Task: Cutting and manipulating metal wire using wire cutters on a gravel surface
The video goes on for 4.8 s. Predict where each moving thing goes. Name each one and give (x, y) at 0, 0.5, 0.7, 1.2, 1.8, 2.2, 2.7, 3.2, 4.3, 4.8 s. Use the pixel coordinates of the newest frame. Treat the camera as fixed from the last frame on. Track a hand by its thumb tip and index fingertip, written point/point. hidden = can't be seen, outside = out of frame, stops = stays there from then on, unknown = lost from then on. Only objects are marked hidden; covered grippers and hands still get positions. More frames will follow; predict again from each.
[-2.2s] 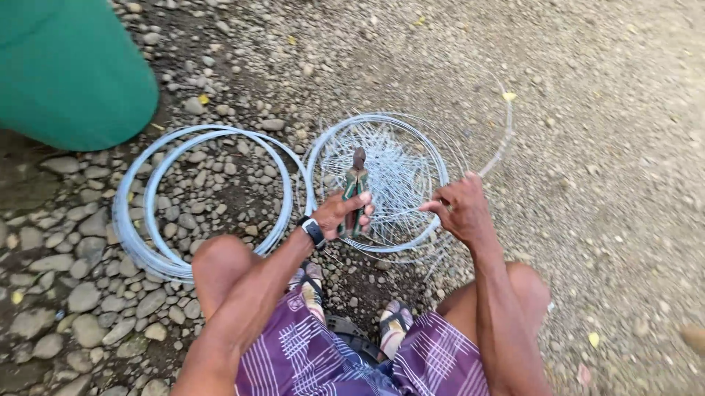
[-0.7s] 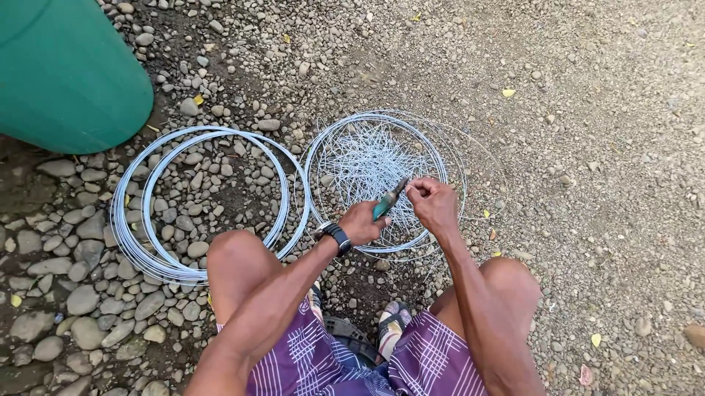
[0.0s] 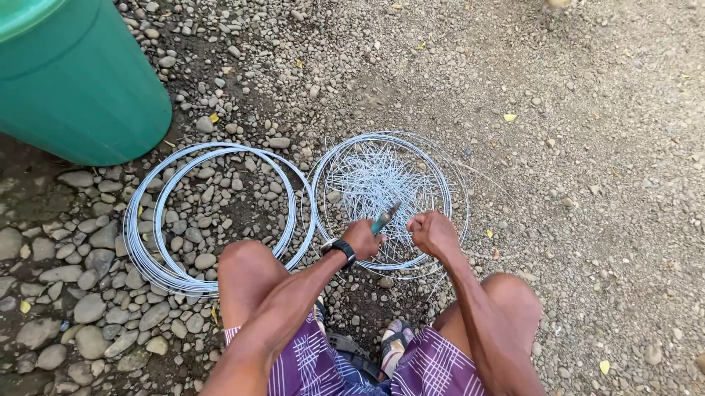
green-handled wire cutters: (383, 220) (399, 215) (400, 213) (404, 217) (399, 199) (363, 181) (295, 161) (267, 168) (291, 166) (305, 176)
long strand of metal wire: (424, 222) (425, 218) (428, 215) (427, 195) (430, 183) (432, 187) (428, 197) (432, 203) (514, 211) (491, 216)
left hand: (385, 241)/(374, 240) (394, 238)/(389, 243) (391, 232)/(390, 224) (414, 238)/(405, 239) (415, 208)/(419, 212) (384, 184)/(388, 173) (321, 174)/(327, 158) (284, 180)/(289, 165) (310, 175)/(315, 172) (323, 176)/(326, 176)
right hand: (414, 225)/(413, 239) (416, 224)/(410, 228) (417, 218)/(412, 224) (424, 193)/(414, 191) (427, 166)/(431, 147) (485, 173)/(486, 159) (480, 178)/(475, 168) (486, 149)/(480, 141) (508, 179)/(513, 151) (489, 196)/(493, 185)

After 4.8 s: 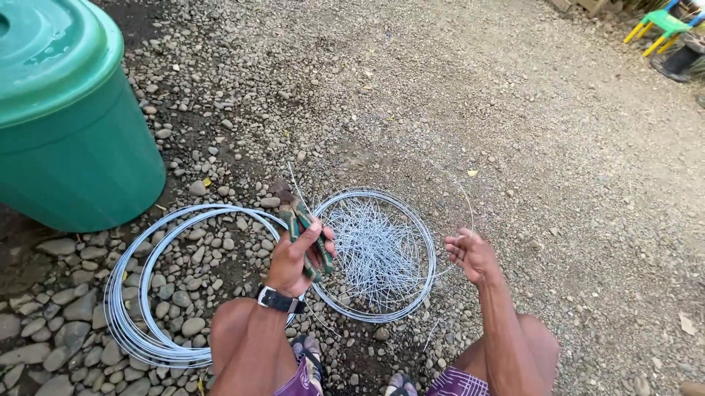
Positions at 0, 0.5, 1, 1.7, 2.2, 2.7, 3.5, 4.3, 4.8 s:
green-handled wire cutters: (300, 223) (336, 237) (362, 237) (356, 224) (354, 233) (356, 235) (377, 271) (372, 263) (382, 271)
long strand of metal wire: (463, 251) (478, 236) (418, 258) (426, 249) (411, 256) (400, 258) (441, 253) (417, 250) (418, 252)
left hand: (315, 222)/(318, 223) (349, 234)/(357, 237) (374, 238)/(376, 242) (368, 233)/(369, 236) (372, 233)/(372, 234) (370, 232)/(376, 238) (389, 281)/(378, 295) (370, 283)/(369, 287) (380, 292)/(372, 293)
right hand: (459, 235)/(461, 226) (474, 215)/(489, 201) (413, 258)/(401, 255) (426, 253)/(418, 249) (412, 262)/(405, 256) (400, 263)/(394, 258) (403, 273)/(429, 235) (407, 252)/(412, 243) (407, 254)/(415, 242)

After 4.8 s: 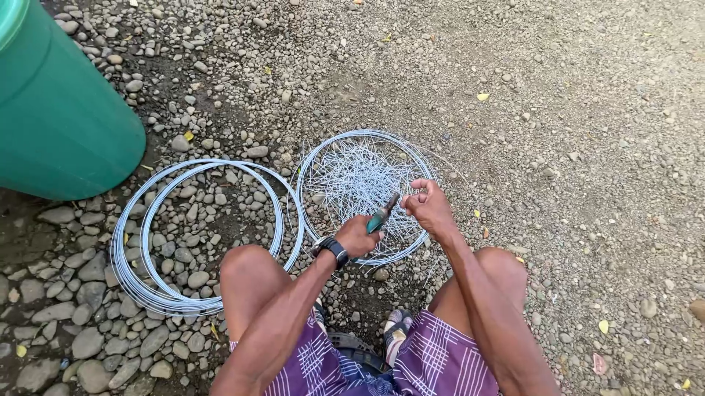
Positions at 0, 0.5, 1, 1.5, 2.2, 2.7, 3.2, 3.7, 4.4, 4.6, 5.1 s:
green-handled wire cutters: (380, 217) (382, 218) (371, 212) (375, 223) (362, 201) (375, 139) (262, 116) (138, 146) (133, 126) (118, 128) (80, 129)
long strand of metal wire: (416, 195) (410, 196) (409, 214) (412, 230) (430, 190) (369, 199) (284, 201) (367, 265) (356, 254) (383, 253) (427, 221)
left hand: (379, 238)/(372, 239) (384, 236)/(374, 237) (380, 234)/(367, 232) (372, 242)/(364, 240) (359, 220)/(352, 217) (389, 156)/(379, 133) (287, 107)/(278, 93) (116, 134)/(129, 128) (124, 104)/(128, 106) (109, 106)/(113, 107) (108, 109)/(108, 106)
right hand: (404, 198)/(413, 183) (398, 202)/(405, 188) (401, 215)/(401, 230) (403, 233)/(408, 248) (424, 188)/(422, 184) (332, 218)/(335, 203) (367, 186)/(375, 166) (382, 276)/(375, 287) (368, 273)/(367, 273) (399, 270)/(398, 268) (441, 223)/(452, 201)

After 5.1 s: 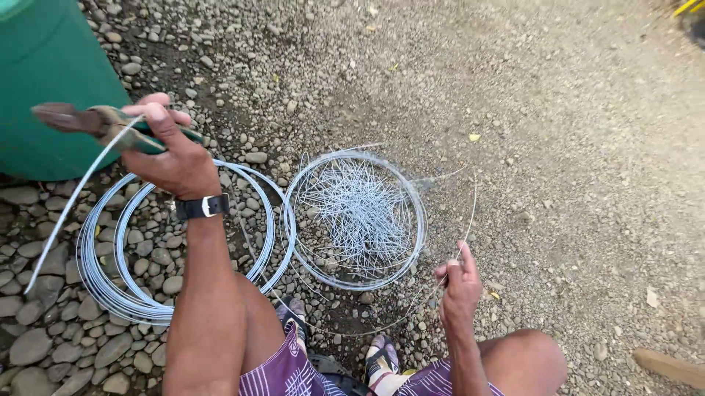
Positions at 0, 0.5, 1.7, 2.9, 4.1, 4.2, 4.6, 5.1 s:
green-handled wire cutters: (110, 124) (130, 123) (307, 240) (344, 223) (382, 260) (389, 270) (353, 229) (385, 254)
long strand of metal wire: (454, 264) (468, 250) (430, 278) (427, 265) (465, 268) (462, 264) (452, 266) (438, 246)
left hand: (148, 107)/(145, 103) (166, 111)/(160, 118) (309, 222)/(316, 223) (362, 226)/(362, 222) (394, 272)/(386, 283) (401, 284)/(391, 294) (364, 243)/(362, 250) (382, 271)/(378, 267)
right hand: (449, 261)/(459, 241) (470, 255)/(464, 243) outside (424, 273)/(416, 259) (432, 273)/(459, 250) (428, 272)/(456, 247) (434, 266)/(437, 263) (428, 243)/(429, 237)

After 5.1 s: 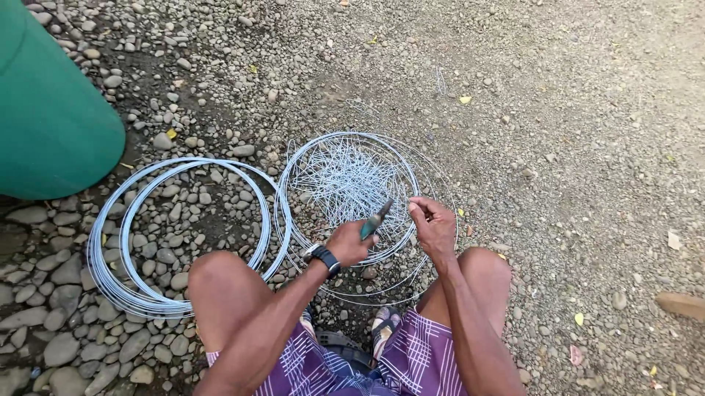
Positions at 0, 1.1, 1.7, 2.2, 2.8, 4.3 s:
green-handled wire cutters: (373, 222) (364, 229) (361, 223) (367, 213) (346, 209) (375, 232)
long strand of metal wire: (421, 207) (411, 232) (408, 239) (410, 223) (381, 227) (412, 216)
left hand: (372, 239)/(369, 236) (369, 244)/(360, 244) (359, 247)/(352, 248) (379, 227)/(375, 229) (361, 204)/(365, 213) (372, 249)/(368, 248)
right hand: (410, 205)/(411, 200) (401, 237)/(396, 237) (400, 245)/(393, 246) (403, 223)/(397, 218) (373, 228)/(372, 228) (401, 216)/(400, 215)

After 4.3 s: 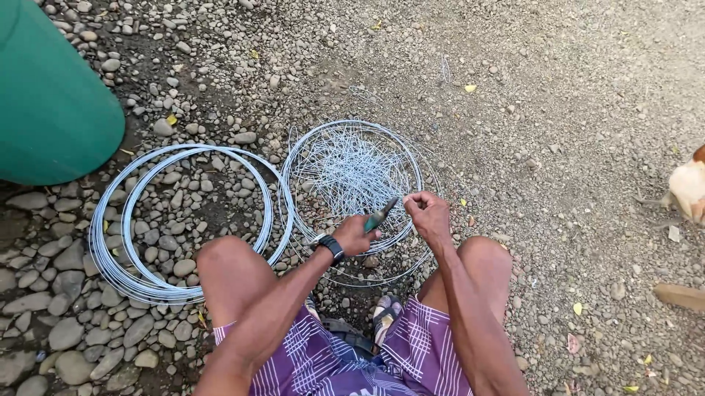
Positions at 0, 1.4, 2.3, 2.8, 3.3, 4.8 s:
green-handled wire cutters: (378, 218) (368, 216) (383, 219) (337, 190) (347, 192) (344, 198)
long strand of metal wire: (416, 201) (412, 221) (407, 200) (400, 233) (411, 222) (423, 197)
left hand: (375, 234)/(370, 233) (367, 233)/(358, 236) (401, 220)/(396, 223) (353, 184)/(356, 190) (356, 183)/(360, 191) (356, 210)/(354, 211)
right hand: (405, 201)/(404, 200) (401, 223)/(399, 226) (403, 192)/(399, 190) (390, 228)/(389, 242) (399, 222)/(413, 236) (414, 198)/(410, 193)

